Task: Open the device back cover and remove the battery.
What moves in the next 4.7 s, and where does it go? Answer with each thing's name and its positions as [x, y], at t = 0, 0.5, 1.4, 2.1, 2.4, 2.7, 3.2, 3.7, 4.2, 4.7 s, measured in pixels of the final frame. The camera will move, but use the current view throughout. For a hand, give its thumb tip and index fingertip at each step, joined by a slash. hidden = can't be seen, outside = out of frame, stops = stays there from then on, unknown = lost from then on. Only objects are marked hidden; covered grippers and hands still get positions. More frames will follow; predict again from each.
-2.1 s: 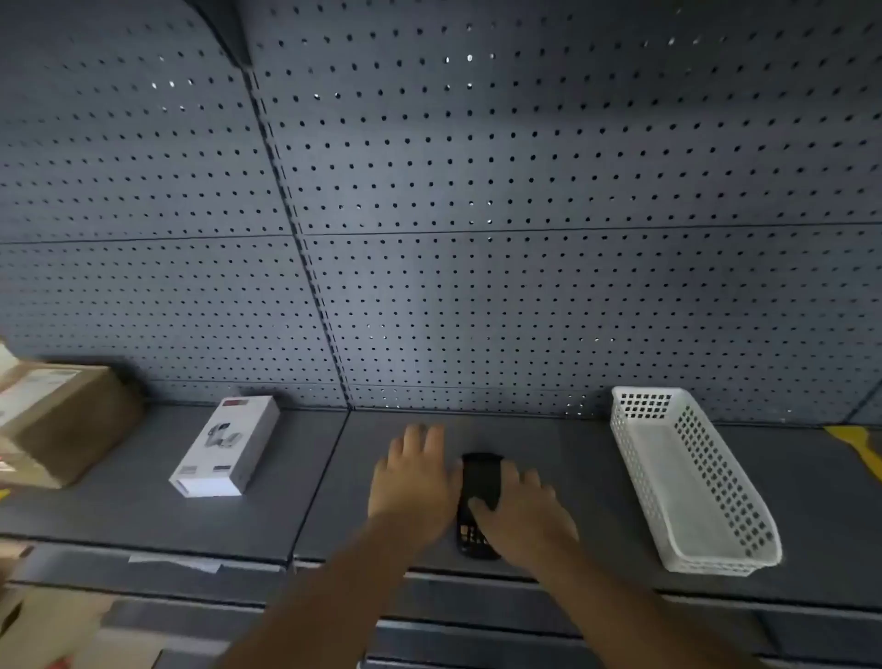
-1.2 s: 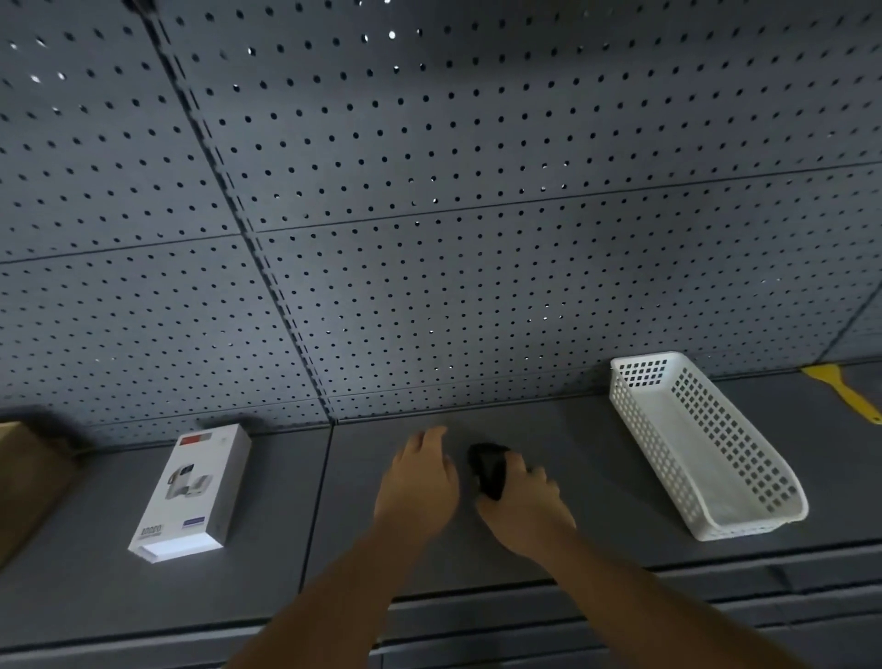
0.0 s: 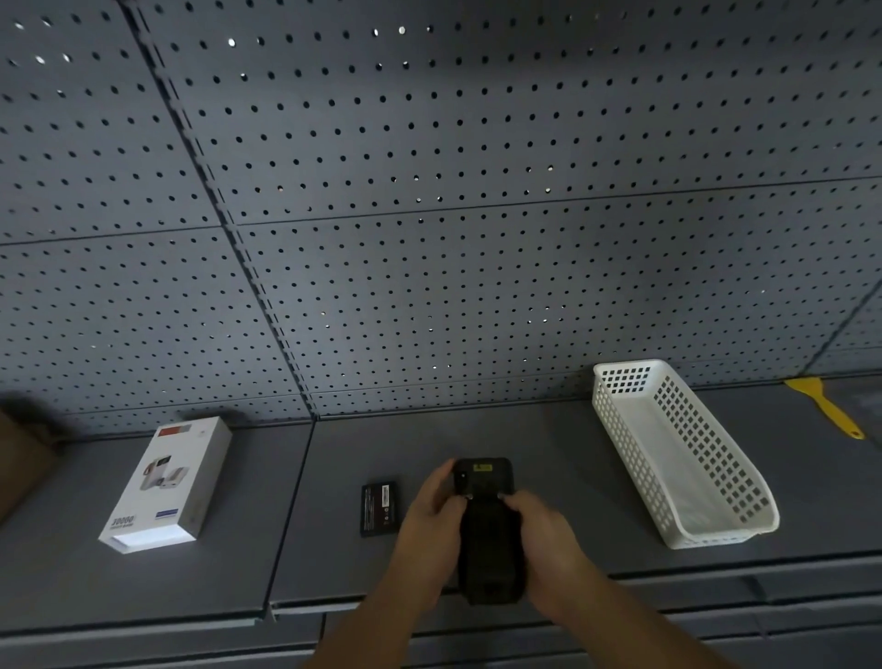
black handheld scanner device: [488, 528] [489, 533] [484, 533] [499, 523] [496, 528] [497, 523] [512, 507] [515, 503] [522, 505] [523, 517]
black back cover: [491, 549] [492, 554] [485, 555] [503, 543] [501, 552] [499, 540] [446, 506] hidden hidden hidden
black battery with label: hidden hidden hidden hidden hidden hidden [511, 512] [519, 510] [526, 513] [526, 529]
left hand: [461, 501]/[472, 464] [465, 498]/[471, 469] [461, 495]/[461, 466] [489, 508]/[489, 490] [509, 513]/[480, 494] [512, 511]/[479, 490] [465, 497]/[441, 481] [464, 526]/[441, 510] [508, 513]/[515, 482] [524, 556]/[535, 504]
right hand: [503, 503]/[482, 508] [506, 502]/[486, 510] [499, 496]/[477, 501] [519, 486]/[467, 493] [509, 490]/[459, 501] [515, 490]/[466, 498] [539, 476]/[492, 482] [546, 470]/[499, 476] [548, 470]/[498, 479] [539, 481]/[489, 492]

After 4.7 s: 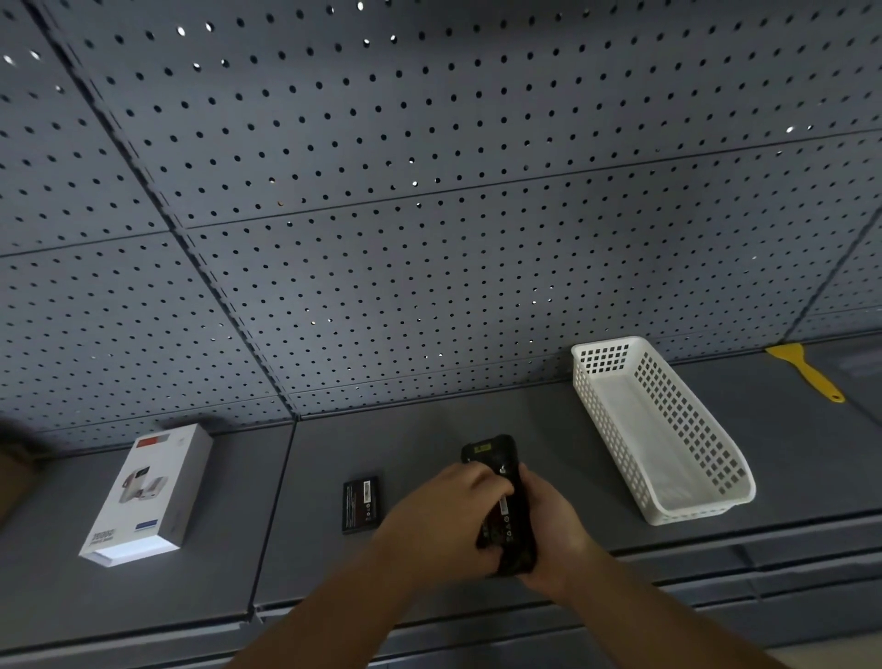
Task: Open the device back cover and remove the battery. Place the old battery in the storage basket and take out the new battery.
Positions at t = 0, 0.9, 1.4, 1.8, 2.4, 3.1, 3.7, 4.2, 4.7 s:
black handheld scanner device: [504, 503] [503, 502] [558, 484] [671, 508] [839, 577] [834, 580] [597, 517] [483, 513] [454, 508]
black battery with label: [503, 517] [495, 513] [494, 451] [581, 423] [695, 461] [678, 482] [665, 470] stops
left hand: [500, 544]/[510, 492] [501, 549]/[509, 487] [503, 481]/[507, 420] [594, 450]/[592, 394] [701, 483]/[687, 435] [685, 459]/[672, 443] [537, 419]/[546, 405] [376, 482]/[392, 454] [352, 532]/[371, 475]
right hand: [516, 467]/[468, 482] [521, 465]/[473, 477] [588, 446]/[537, 453] [710, 473]/[652, 466] outside/[809, 518] outside/[801, 521] [634, 477]/[566, 479] [506, 469]/[453, 489] [475, 465]/[428, 489]

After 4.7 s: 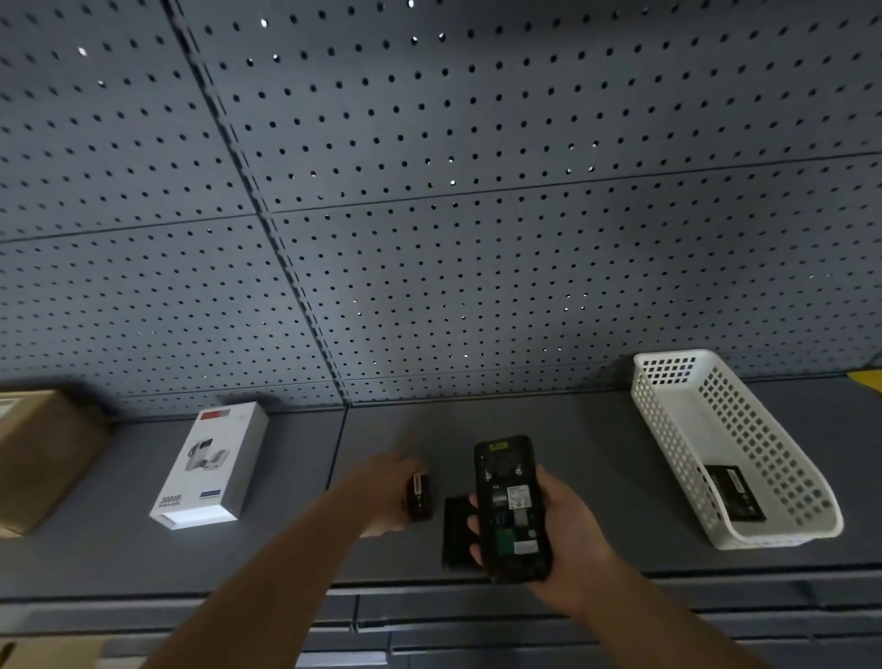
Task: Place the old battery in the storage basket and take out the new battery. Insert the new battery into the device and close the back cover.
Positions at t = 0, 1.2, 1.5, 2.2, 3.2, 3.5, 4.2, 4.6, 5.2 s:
black handheld scanner device: [511, 509] [538, 502] [542, 505] [539, 506] [536, 499] stops
black back cover: [458, 532] hidden hidden hidden [463, 518] [481, 468] [530, 512] stops
black battery with label: [418, 497] [534, 511] [540, 514] [535, 512] [538, 501] [537, 500] hidden hidden hidden
left hand: [404, 522]/[422, 467] [529, 539]/[549, 487] [542, 538]/[552, 488] [536, 536]/[545, 491] [456, 507]/[461, 488] [467, 459]/[475, 432] [518, 488]/[530, 460] [516, 494]/[523, 467] [527, 513]/[524, 469]
right hand: [535, 467]/[484, 486] [557, 463]/[505, 468] [559, 469]/[507, 471] [556, 467]/[506, 472] [562, 464]/[514, 472] [558, 463]/[514, 471] [559, 464]/[507, 471] [558, 464]/[508, 472] [557, 457]/[504, 465]

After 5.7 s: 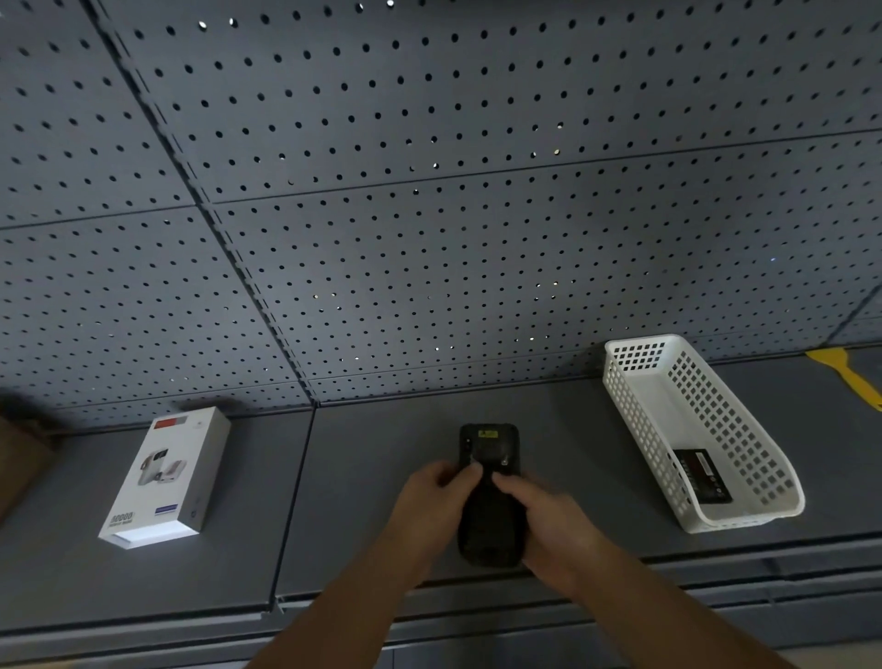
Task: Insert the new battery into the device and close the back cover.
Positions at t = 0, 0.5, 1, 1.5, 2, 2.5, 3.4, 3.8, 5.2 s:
black handheld scanner device: [491, 494] [493, 502] [492, 499] [492, 502] [487, 506] [489, 507] [487, 515] stops
black back cover: [492, 519] [496, 527] [495, 521] [494, 520] [490, 529] [492, 530] [488, 537] stops
left hand: [479, 467]/[479, 475] [485, 492]/[479, 485] [485, 508]/[482, 487] [483, 535]/[481, 497] [479, 501]/[476, 499] [479, 488]/[475, 493] [471, 499]/[468, 480] [471, 501]/[468, 485] [471, 498]/[456, 482]
right hand: [495, 479]/[478, 472] [497, 489]/[484, 484] [497, 506]/[486, 483] [499, 533]/[488, 493] [493, 501]/[485, 493] [494, 482]/[486, 487] [494, 496]/[497, 479] [491, 499]/[497, 484] [496, 499]/[512, 484]

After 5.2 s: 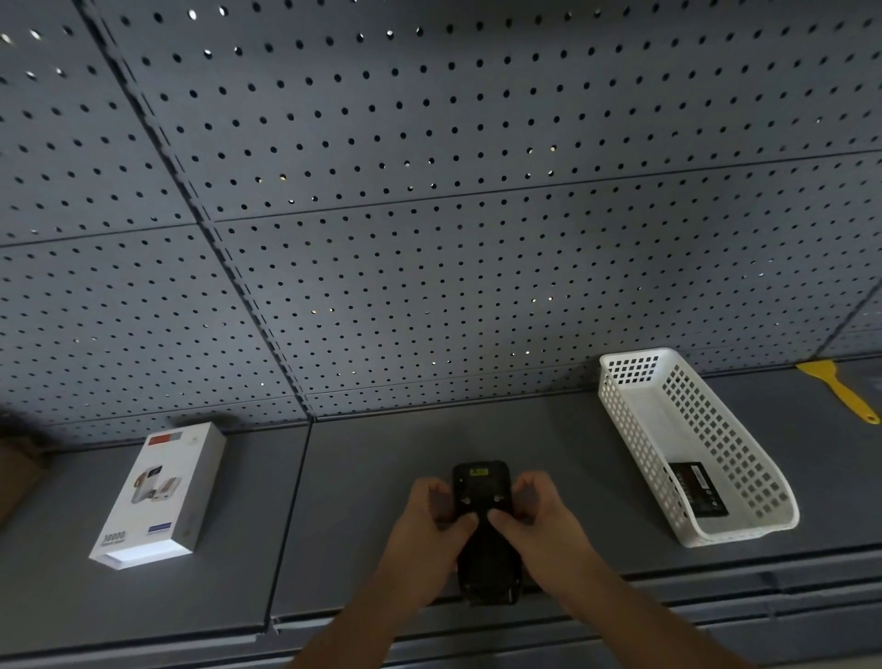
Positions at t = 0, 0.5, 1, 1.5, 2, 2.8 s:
black handheld scanner device: [487, 532] [479, 513] [470, 507] [481, 510] stops
black back cover: [488, 555] [473, 537] hidden hidden hidden hidden
left hand: [469, 513]/[454, 498] [503, 508]/[470, 489] [448, 491]/[479, 507] [455, 501]/[470, 512] [459, 503]/[471, 519] [456, 500]/[458, 512]
right hand: [494, 515]/[510, 499] [509, 489]/[490, 484] [494, 510]/[481, 520] [502, 513]/[502, 508] [504, 514]/[507, 514] [507, 507]/[508, 501]

